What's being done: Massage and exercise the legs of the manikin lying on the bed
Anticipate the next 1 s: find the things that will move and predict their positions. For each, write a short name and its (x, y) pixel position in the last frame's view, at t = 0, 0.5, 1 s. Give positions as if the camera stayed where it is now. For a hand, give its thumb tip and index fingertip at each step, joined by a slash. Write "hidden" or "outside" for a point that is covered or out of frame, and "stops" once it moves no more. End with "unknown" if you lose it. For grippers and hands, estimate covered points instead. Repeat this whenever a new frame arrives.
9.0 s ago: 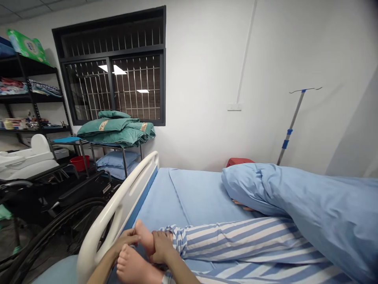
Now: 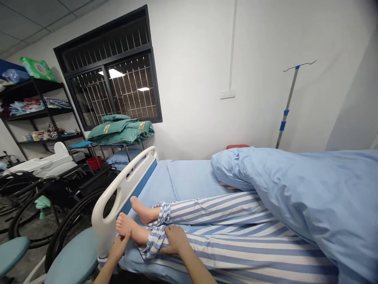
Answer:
manikin in striped pajamas: (217, 210) (211, 209) (200, 204)
left hand: (131, 230)/(127, 243) (141, 245)/(142, 249) (149, 238)/(148, 245)

